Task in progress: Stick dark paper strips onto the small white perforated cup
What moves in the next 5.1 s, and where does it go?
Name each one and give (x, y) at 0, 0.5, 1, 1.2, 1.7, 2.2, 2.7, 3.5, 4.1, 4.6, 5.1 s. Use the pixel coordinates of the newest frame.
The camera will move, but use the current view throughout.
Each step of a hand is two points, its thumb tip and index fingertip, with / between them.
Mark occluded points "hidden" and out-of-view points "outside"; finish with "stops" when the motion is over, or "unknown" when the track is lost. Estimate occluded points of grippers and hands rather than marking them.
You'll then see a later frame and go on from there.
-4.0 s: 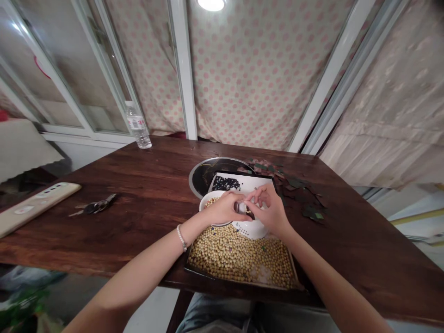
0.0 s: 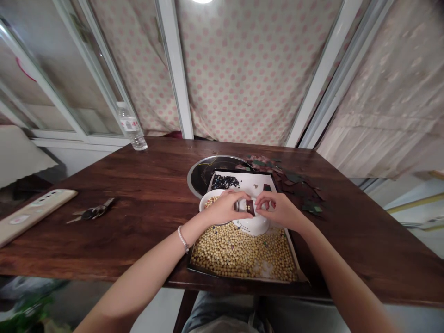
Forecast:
right hand: (260, 211)/(256, 208) (257, 212)/(256, 212) (257, 208)/(260, 208) (258, 213)/(262, 211) (256, 206)/(258, 205) (255, 205)/(255, 207) (246, 204)/(244, 207) (255, 207)/(254, 204) (256, 212)/(257, 208) (255, 213)/(257, 210) (254, 202)/(259, 202)

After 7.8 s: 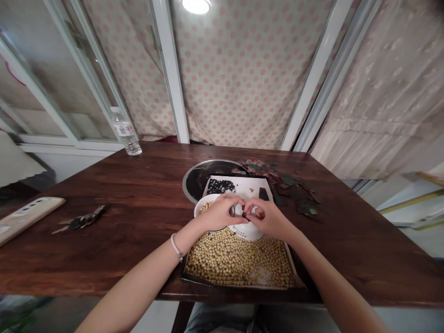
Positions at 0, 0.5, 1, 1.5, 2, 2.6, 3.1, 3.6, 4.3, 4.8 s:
right hand: (250, 216)/(247, 214) (250, 212)/(251, 212) (249, 209)/(253, 209) (246, 202)/(257, 204) (249, 207)/(256, 208) (253, 212)/(252, 213) (251, 212)/(252, 211) (254, 210)/(252, 209) (253, 212)/(247, 208) (252, 211)/(248, 209)

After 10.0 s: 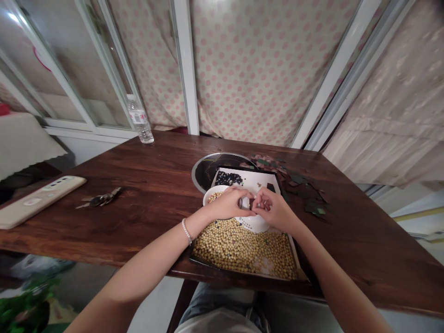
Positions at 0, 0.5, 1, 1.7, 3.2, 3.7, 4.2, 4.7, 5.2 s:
right hand: (256, 209)/(258, 206) (257, 207)/(257, 205) (257, 202)/(256, 197) (258, 202)/(255, 200) (257, 203)/(256, 202) (247, 201)/(250, 200) (253, 205)/(256, 203) (257, 202)/(254, 202) (256, 203)/(254, 200)

